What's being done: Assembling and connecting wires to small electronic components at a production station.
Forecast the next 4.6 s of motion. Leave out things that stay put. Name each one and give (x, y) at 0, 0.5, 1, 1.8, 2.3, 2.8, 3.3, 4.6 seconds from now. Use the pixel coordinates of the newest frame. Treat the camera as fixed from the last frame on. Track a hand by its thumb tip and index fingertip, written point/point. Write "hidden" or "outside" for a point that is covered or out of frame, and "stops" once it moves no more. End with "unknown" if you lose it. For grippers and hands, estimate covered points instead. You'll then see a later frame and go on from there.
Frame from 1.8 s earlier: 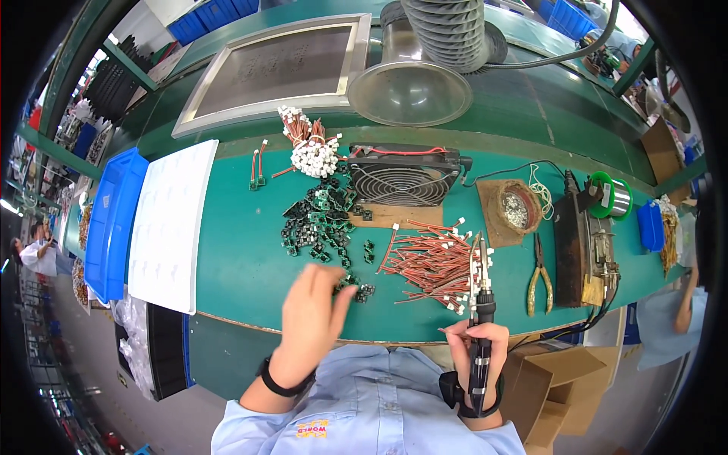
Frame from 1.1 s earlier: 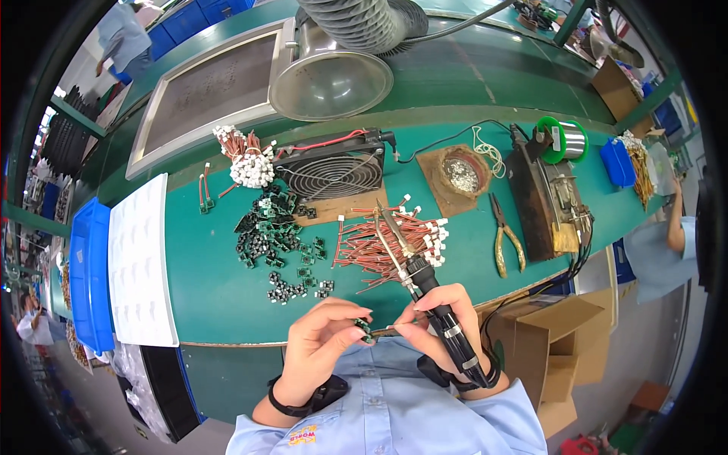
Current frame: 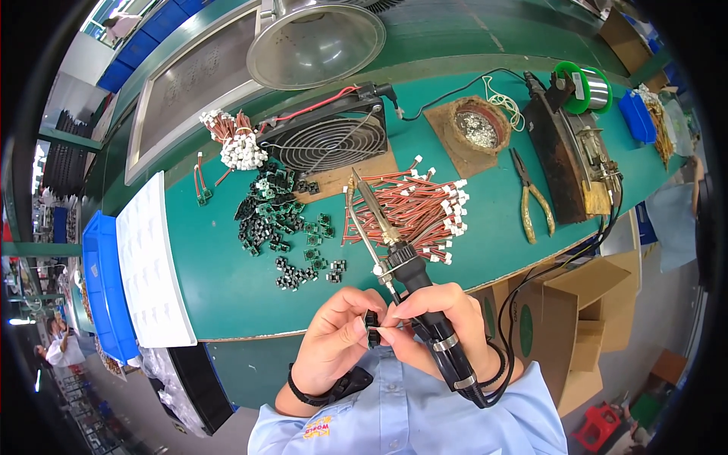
black soldering iron: (409, 271) (411, 270) (410, 268) (412, 269) (417, 267) (482, 226) (454, 299) (443, 329)
small green circuit board: (372, 329) (375, 327) (377, 328) (380, 331) (384, 336) (375, 314) (363, 275) (363, 278)
red-black wire with white connector: (398, 328) (403, 328) (403, 328) (409, 328) (412, 328) (416, 292) (386, 251) (390, 253)
left hand: (357, 321)/(373, 309) (362, 320)/(378, 307) (363, 320)/(379, 310) (370, 326)/(385, 313) (370, 333)/(377, 320) (362, 312)/(363, 306) (350, 275)/(348, 273) (360, 281)/(352, 276)
right hand: (383, 331)/(406, 307) (384, 333)/(407, 307) (387, 336)/(408, 308) (392, 337)/(414, 301) (398, 337)/(418, 301) (439, 286)/(465, 244) (454, 347)/(474, 303) (436, 364)/(443, 336)

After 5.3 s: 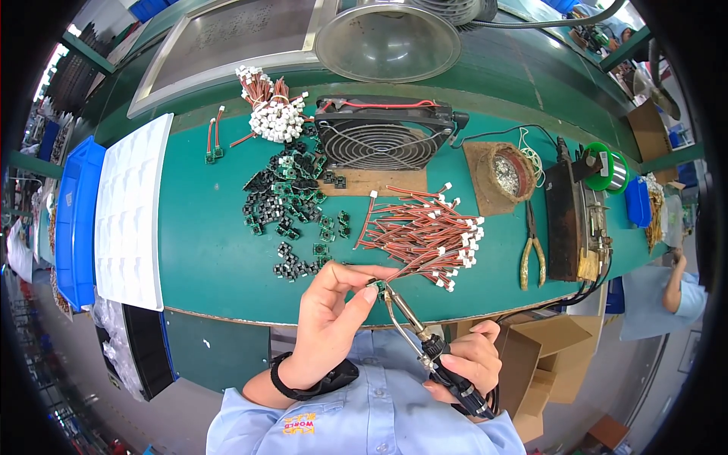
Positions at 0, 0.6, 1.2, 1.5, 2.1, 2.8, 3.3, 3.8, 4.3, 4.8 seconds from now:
black soldering iron: (436, 350) (446, 360) (484, 349) (447, 365) (446, 361) (489, 264) (470, 234) (465, 255) (453, 259) (401, 272)
small green circuit board: (378, 289) (376, 289) (381, 302) (381, 300) (380, 299) (321, 296) (337, 304) (329, 297) (325, 304) (292, 299)
red-black wire with white connector: (411, 270) (409, 268) (419, 283) (417, 279) (417, 278) (361, 271) (372, 280) (358, 264) (353, 271) (314, 265)
red-black wire with white connector: hidden hidden hidden hidden hidden hidden hidden hidden (424, 269) (434, 288)
left hand: (373, 290)/(369, 284) (368, 287)/(365, 284) (369, 299)/(365, 294) (372, 300)/(368, 293) (371, 299)/(367, 293) (310, 292)/(308, 292) (329, 305)/(322, 299) (319, 301)/(314, 295) (315, 305)/(306, 298) (286, 303)/(276, 296)
right hand: (419, 383)/(439, 358) (430, 390)/(455, 362) (468, 387)/(498, 353) (433, 401)/(454, 370) (435, 396)/(458, 365) (462, 291)/(474, 279) (439, 263)/(449, 252) (447, 286)/(458, 280) (430, 296)/(434, 282) (405, 298)/(398, 290)

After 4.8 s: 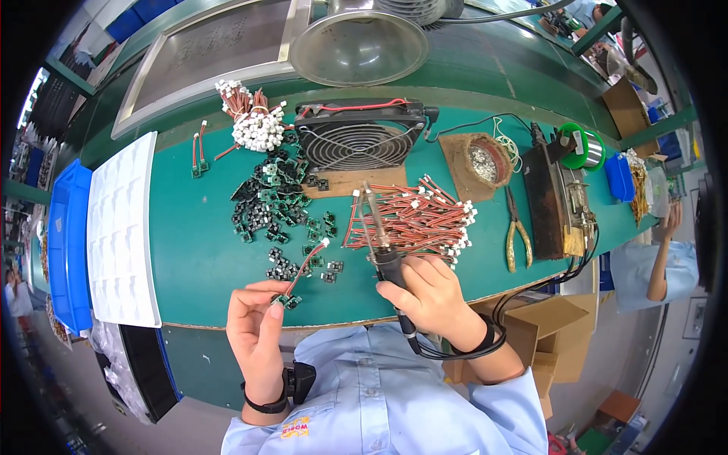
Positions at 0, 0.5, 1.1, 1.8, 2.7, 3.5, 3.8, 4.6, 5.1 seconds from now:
black soldering iron: (389, 266) (471, 255) (425, 269) (420, 267) stops
small green circuit board: (287, 300) (351, 301) (376, 313) (374, 312) (375, 314) stops
red-black wire with white connector: (305, 265) (382, 275) (396, 306) (392, 306) (393, 308) (394, 308) (395, 308) stops
red-black wire with white connector: (422, 278) (436, 300) (409, 327) (410, 328) (414, 327) stops
left hand: (281, 305)/(271, 299) (341, 306)/(342, 287) (365, 306)/(377, 289) (357, 306)/(376, 290) (360, 309)/(377, 290) (361, 313)/(376, 292) (361, 314)/(376, 292) (365, 314)/(377, 294) (367, 316)/(378, 296)
right hand: (396, 291)/(388, 284) (421, 302)/(466, 277) (394, 331)/(429, 297) (390, 334)/(422, 304) (393, 332)/(425, 298) (394, 335)/(422, 297) stops

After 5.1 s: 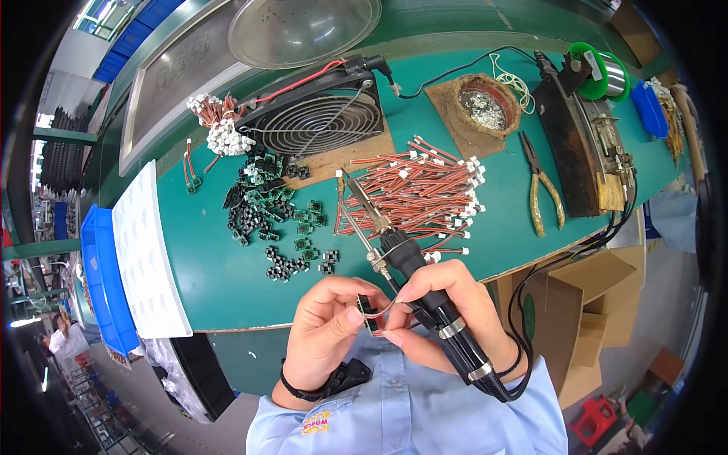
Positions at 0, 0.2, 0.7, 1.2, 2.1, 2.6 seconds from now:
black soldering iron: (403, 254) (406, 253) (406, 256) (427, 235) (441, 329) (441, 330)
small green circuit board: (367, 314) (369, 315) (370, 316) (364, 311) (337, 270) hidden
red-black wire with white connector: (388, 307) (391, 308) (392, 310) (389, 279) (333, 241) hidden
red-black wire with white connector: (408, 328) (410, 327) (411, 327) (415, 311) (371, 238) hidden
left hand: (352, 314)/(366, 288) (356, 317)/(366, 291) (359, 318)/(372, 293) (364, 313)/(363, 302) (338, 277)/(324, 275) unknown
right hand: (390, 334)/(408, 293) (395, 330)/(411, 290) (396, 336)/(411, 293) (404, 316)/(422, 272) (433, 363)/(442, 336) (435, 364)/(442, 335)

